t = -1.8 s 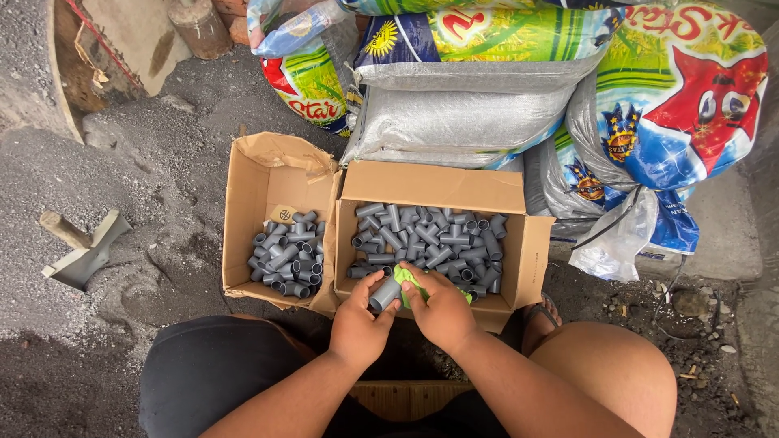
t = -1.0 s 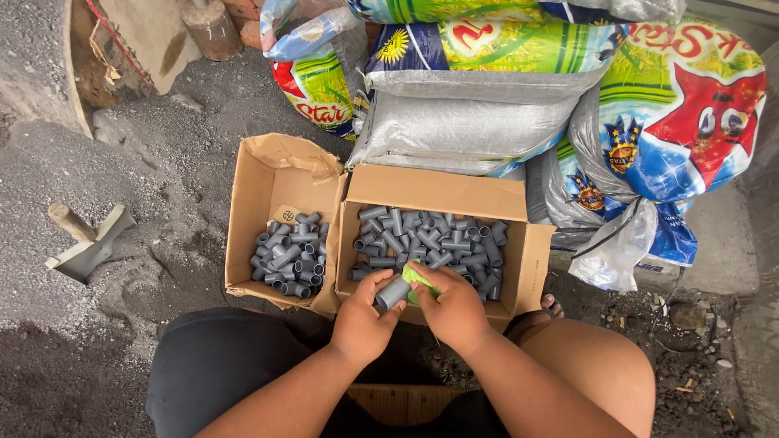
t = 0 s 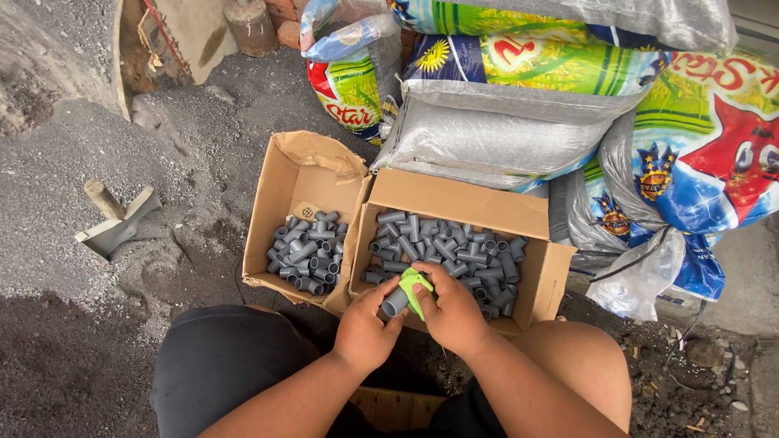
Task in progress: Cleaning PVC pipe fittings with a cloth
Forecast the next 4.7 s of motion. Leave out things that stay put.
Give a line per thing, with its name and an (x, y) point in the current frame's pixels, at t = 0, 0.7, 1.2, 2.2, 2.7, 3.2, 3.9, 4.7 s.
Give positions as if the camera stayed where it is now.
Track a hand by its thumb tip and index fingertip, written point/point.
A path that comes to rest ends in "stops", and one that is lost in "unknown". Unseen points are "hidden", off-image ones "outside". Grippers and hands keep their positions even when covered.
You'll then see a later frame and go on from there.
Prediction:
green cloth: (414, 288) (403, 282) (412, 297) (429, 299) (419, 298) (432, 293) (415, 284) (420, 287)
gray PVC tee fitting: (397, 301) (383, 300) (391, 307) (406, 313) (402, 309) (409, 302) (396, 293) (393, 285)
left hand: (404, 311)/(397, 278) (394, 307)/(390, 278) (400, 318)/(393, 285) (408, 323)/(413, 298) (403, 318)/(402, 295) (411, 317)/(402, 294) (402, 301)/(391, 281) (393, 293)/(385, 275)
right hand: (418, 286)/(412, 267) (394, 289)/(404, 280) (416, 290)/(413, 284) (434, 288)/(428, 270) (421, 298)/(415, 295) (434, 285)/(437, 288) (419, 293)/(420, 279) (421, 284)/(425, 274)

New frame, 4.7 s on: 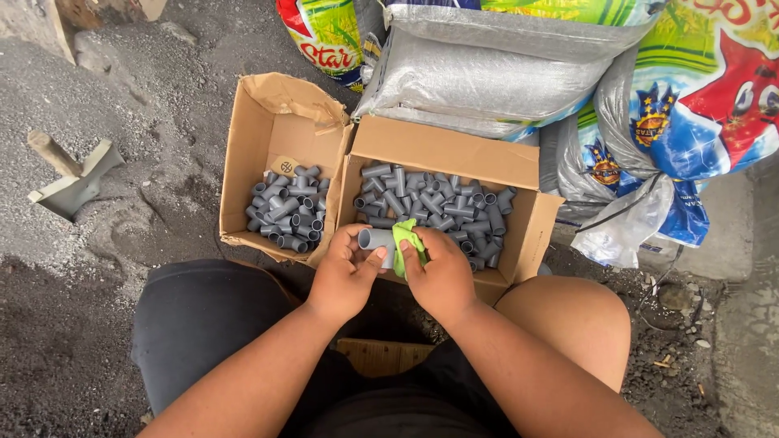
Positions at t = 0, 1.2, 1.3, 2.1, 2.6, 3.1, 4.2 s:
green cloth: (407, 243) (385, 260) (383, 263) (391, 255) (393, 256) (396, 254) (388, 264)
gray PVC tee fitting: (379, 242) (375, 256) (374, 254) (376, 257) (363, 254) (368, 248) (380, 243)
left hand: (379, 251)/(369, 233) (356, 235)/(375, 250) (352, 230)/(367, 240) (379, 239)/(384, 245) (386, 254)/(366, 235) (393, 265)/(358, 229) (366, 238)/(373, 230)
right hand: (408, 241)/(411, 230) (383, 275)/(379, 262) (385, 279)/(380, 264) (394, 259)/(385, 244) (395, 260)/(389, 242) (401, 257)/(397, 233) (392, 280)/(381, 260)

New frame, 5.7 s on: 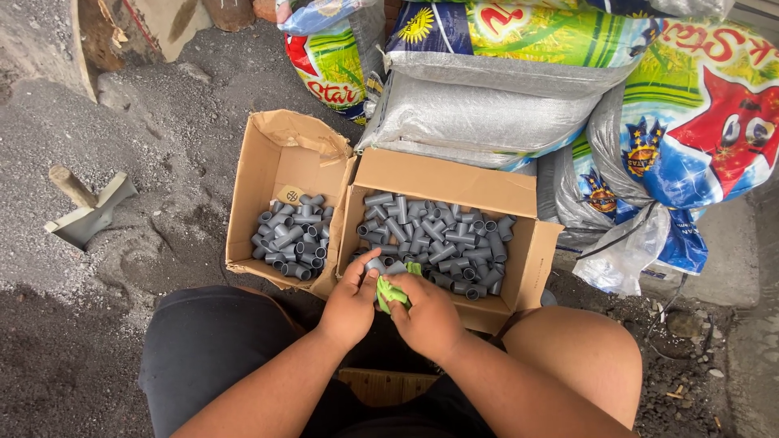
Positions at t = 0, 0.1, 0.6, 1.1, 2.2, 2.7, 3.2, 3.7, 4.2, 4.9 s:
green cloth: (391, 290) (396, 284) (413, 275) (407, 269) (408, 283) (406, 284) (403, 296) (398, 289) (397, 283) (402, 280)
gray PVC tee fitting: (383, 269) (377, 272) (388, 244) (388, 241) (387, 261) (390, 262) (402, 262) (383, 252) (383, 250) (349, 263)
left hand: (369, 271)/(377, 250) (368, 268)/(374, 246) (382, 253)/(374, 226) (385, 251)/(379, 221) (359, 254)/(374, 280) (367, 257)/(385, 288) (389, 268)/(395, 299) (383, 265)/(380, 286) (375, 262)/(386, 289) (344, 273)/(344, 289)
right hand: (390, 297)/(388, 276) (398, 286)/(394, 266) (420, 251)/(420, 230) (409, 256)/(409, 231) (415, 265)/(399, 238) (418, 268)/(402, 237) (408, 275)/(403, 274) (395, 281)/(395, 269) (401, 279)/(399, 261) (417, 275)/(415, 260)

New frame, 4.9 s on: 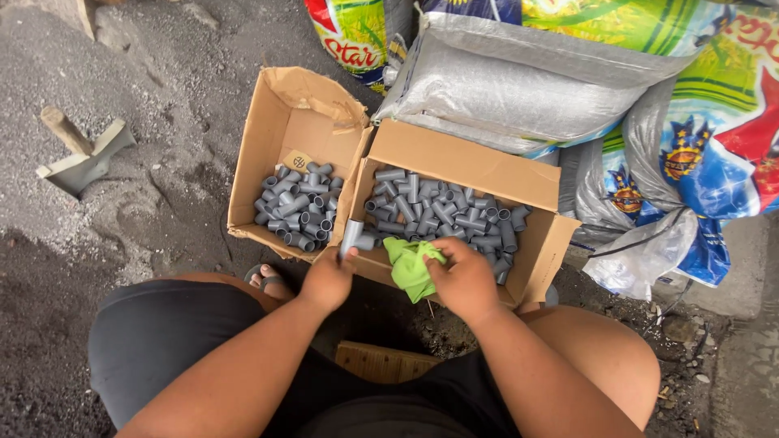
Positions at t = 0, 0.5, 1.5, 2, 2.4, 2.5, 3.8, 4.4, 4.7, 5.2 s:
green cloth: (413, 265) (439, 251) (517, 226) (526, 214) (511, 226) (499, 223) (419, 261) (424, 263) (420, 246) (420, 258)
gray PVC tee fitting: (355, 240) (297, 227) (291, 163) stops
gray PVC tee fitting: hidden hidden hidden hidden hidden hidden (395, 274) (401, 261) (395, 252) (397, 246)
left hand: (352, 251)/(349, 266) (300, 236)/(302, 259) (410, 231)/(403, 215) (416, 219)/(405, 202) (404, 226)/(402, 215) (409, 229)/(404, 218) (414, 276)/(406, 258) (410, 273)/(405, 245) (405, 260)/(402, 235) (407, 258)/(401, 232)
right hand: (429, 261)/(428, 246) (471, 228)/(477, 218) (563, 211)/(571, 202) (553, 215)/(558, 207) (527, 219)/(529, 210) (519, 215)/(520, 204) (418, 269)/(418, 246) (427, 256)/(427, 237) (419, 264)/(419, 235) (421, 245)/(420, 225)

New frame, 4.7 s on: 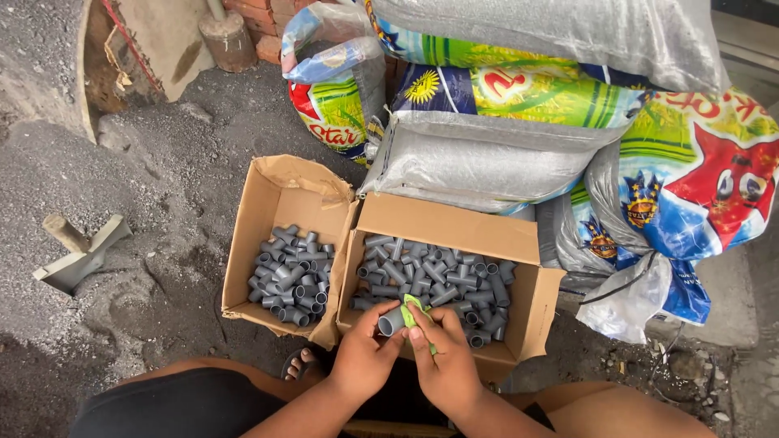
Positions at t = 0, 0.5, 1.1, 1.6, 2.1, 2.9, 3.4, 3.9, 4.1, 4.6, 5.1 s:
green cloth: (415, 314) (417, 324) (426, 315) (415, 318) (420, 321) (426, 331) (421, 319) (416, 328) (424, 340) stops
gray PVC tee fitting: (392, 321) (394, 315) (406, 319) (394, 326) (392, 324) (402, 318) (397, 325) (395, 331) (399, 328) (402, 331) (402, 337)
left hand: (403, 329)/(398, 303) (404, 326)/(396, 300) (417, 325)/(415, 301) (405, 334)/(401, 308) (398, 339)/(392, 311) (408, 331)/(403, 303) (406, 337)/(404, 308) (401, 343)/(403, 314) (405, 341)/(402, 316) (413, 341)/(403, 318) (408, 351)/(407, 322)
right hand: (416, 333)/(413, 303) (416, 312)/(414, 291) (424, 325)/(420, 301) (410, 327)/(407, 305) (419, 319)/(417, 297) (430, 317)/(424, 299) (418, 334)/(411, 314) (413, 341)/(406, 323) (425, 328)/(420, 311) (420, 341)/(417, 315) (420, 351)/(413, 331)

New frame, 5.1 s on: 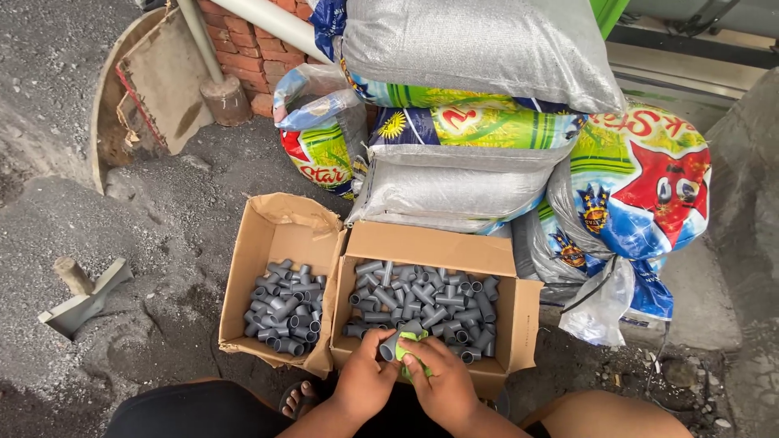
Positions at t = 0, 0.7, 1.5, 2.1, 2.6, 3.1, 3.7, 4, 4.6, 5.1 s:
green cloth: (409, 347) (397, 346) (397, 355) (409, 363) (404, 362) (402, 360) (407, 352) (400, 345) stops
gray PVC tee fitting: (391, 348) (379, 346) (381, 354) (391, 348) (389, 348) (387, 351) (388, 345) (381, 349) (384, 338) (385, 326)
left hand: (397, 360)/(395, 334) (381, 363)/(374, 337) (384, 367)/(385, 339) (391, 367)/(389, 338) (389, 365)/(385, 340) (387, 370)/(387, 339) (390, 361)/(383, 337) (380, 363)/(381, 335) (380, 354)/(387, 325) (383, 342)/(385, 314)
right hand: (407, 358)/(400, 340) (388, 358)/(381, 339) (397, 353)/(389, 337) (410, 347)/(399, 335) (407, 349)/(401, 328) (402, 352)/(402, 321) (405, 346)/(414, 316) (395, 355)/(391, 328) (400, 345)/(406, 330) (407, 318)/(398, 303)

